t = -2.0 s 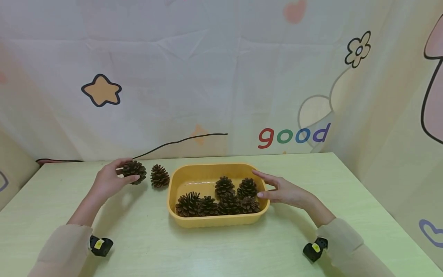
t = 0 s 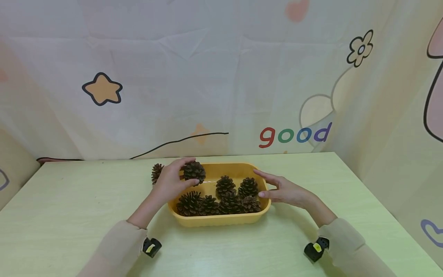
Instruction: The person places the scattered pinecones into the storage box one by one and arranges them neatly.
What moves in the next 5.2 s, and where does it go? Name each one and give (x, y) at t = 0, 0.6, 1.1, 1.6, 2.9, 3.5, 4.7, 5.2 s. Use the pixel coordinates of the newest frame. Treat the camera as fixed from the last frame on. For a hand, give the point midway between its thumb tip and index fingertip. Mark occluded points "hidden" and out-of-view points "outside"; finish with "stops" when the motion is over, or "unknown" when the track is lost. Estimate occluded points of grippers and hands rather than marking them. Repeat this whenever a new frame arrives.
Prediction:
dark brown pinecone: (194, 172) (202, 177) (205, 182) (207, 184) (210, 188) stops
left hand: (201, 168) (210, 171) (213, 175) (214, 178) (216, 180) (208, 176) (167, 159) (166, 162)

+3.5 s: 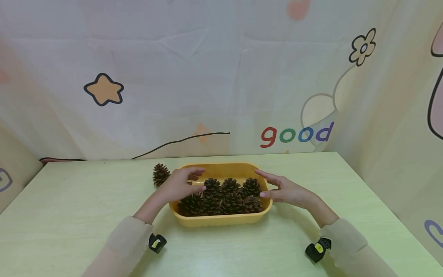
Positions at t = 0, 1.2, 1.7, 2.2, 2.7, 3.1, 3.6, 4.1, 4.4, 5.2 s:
reddish brown pinecone: (161, 175) (161, 175) (161, 175) (161, 175) (161, 175) (160, 173) (159, 167) (167, 166) (175, 168) (188, 175)
left hand: (209, 176) (168, 159) (167, 162) (170, 165) (171, 167) (169, 164) (167, 159) (174, 158) (183, 161) (196, 169)

